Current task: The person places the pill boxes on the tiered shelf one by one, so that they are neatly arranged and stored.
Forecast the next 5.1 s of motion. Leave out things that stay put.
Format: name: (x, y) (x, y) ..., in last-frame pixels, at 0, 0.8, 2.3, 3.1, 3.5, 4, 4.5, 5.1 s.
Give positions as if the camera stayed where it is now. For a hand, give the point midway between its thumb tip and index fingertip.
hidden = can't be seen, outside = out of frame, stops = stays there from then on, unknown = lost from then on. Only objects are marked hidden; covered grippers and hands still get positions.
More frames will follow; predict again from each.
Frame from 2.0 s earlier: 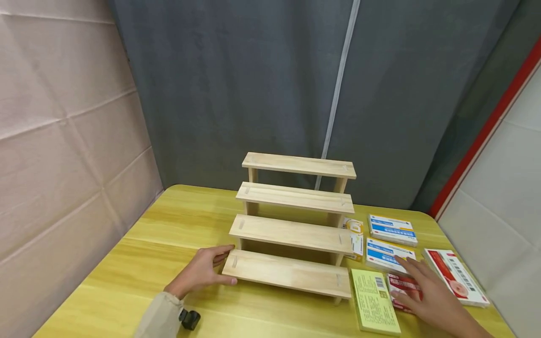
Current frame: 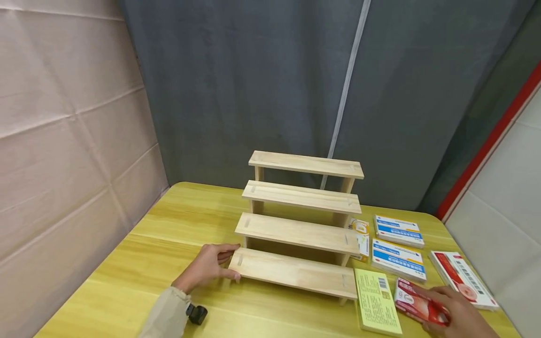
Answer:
red pill box: (421, 302) (424, 299) (420, 293) (412, 289) (408, 287) (403, 283) (398, 278) (393, 275)
right hand: (419, 312) (422, 305) (417, 298) (408, 296) (405, 293) (401, 290) (396, 284) (391, 280)

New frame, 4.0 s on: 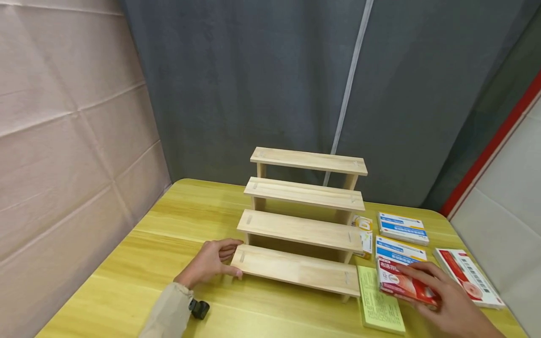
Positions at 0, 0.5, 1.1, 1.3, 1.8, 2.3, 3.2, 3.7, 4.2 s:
red pill box: (407, 282) (402, 276) (397, 273) (394, 272) (396, 268) (393, 262) (381, 250) (368, 238) (363, 232)
right hand: (405, 288) (399, 282) (394, 279) (392, 277) (394, 274) (391, 269) (377, 254) (365, 244) (360, 237)

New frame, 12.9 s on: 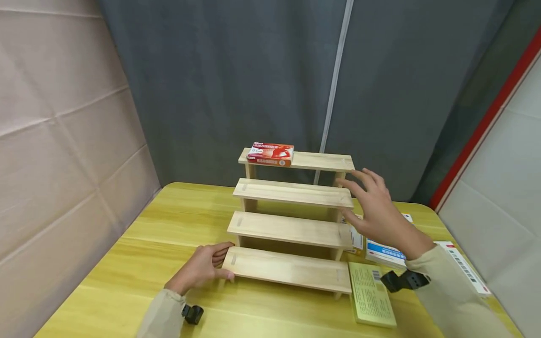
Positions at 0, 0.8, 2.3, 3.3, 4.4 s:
yellow-green pill box: (371, 294) (371, 294) (371, 294) (375, 287) (377, 284)
right hand: (339, 196) (364, 270) (358, 301) (369, 298) (372, 297)

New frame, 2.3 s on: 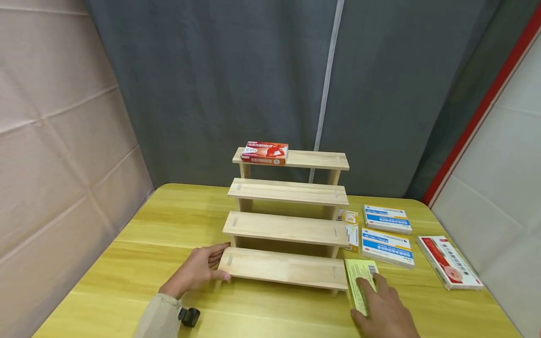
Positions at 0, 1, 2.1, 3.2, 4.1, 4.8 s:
yellow-green pill box: (367, 290) (371, 284) (373, 280) (381, 264) (386, 234) (390, 213)
right hand: (354, 298) (365, 295) (368, 293) (380, 277) (387, 246) (392, 223)

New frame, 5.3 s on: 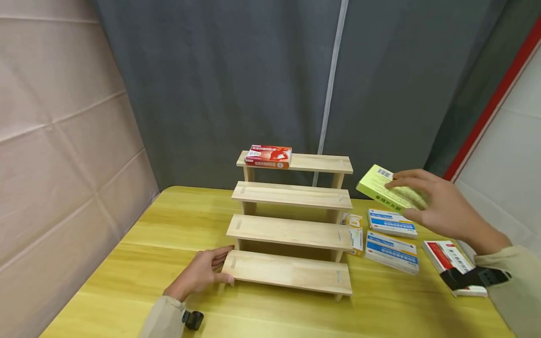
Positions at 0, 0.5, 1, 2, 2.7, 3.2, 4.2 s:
yellow-green pill box: (391, 191) (370, 177) (363, 171) (354, 168) (345, 165) (337, 164) (327, 160)
right hand: (398, 200) (376, 183) (369, 175) (359, 171) (350, 168) (343, 167) (332, 160)

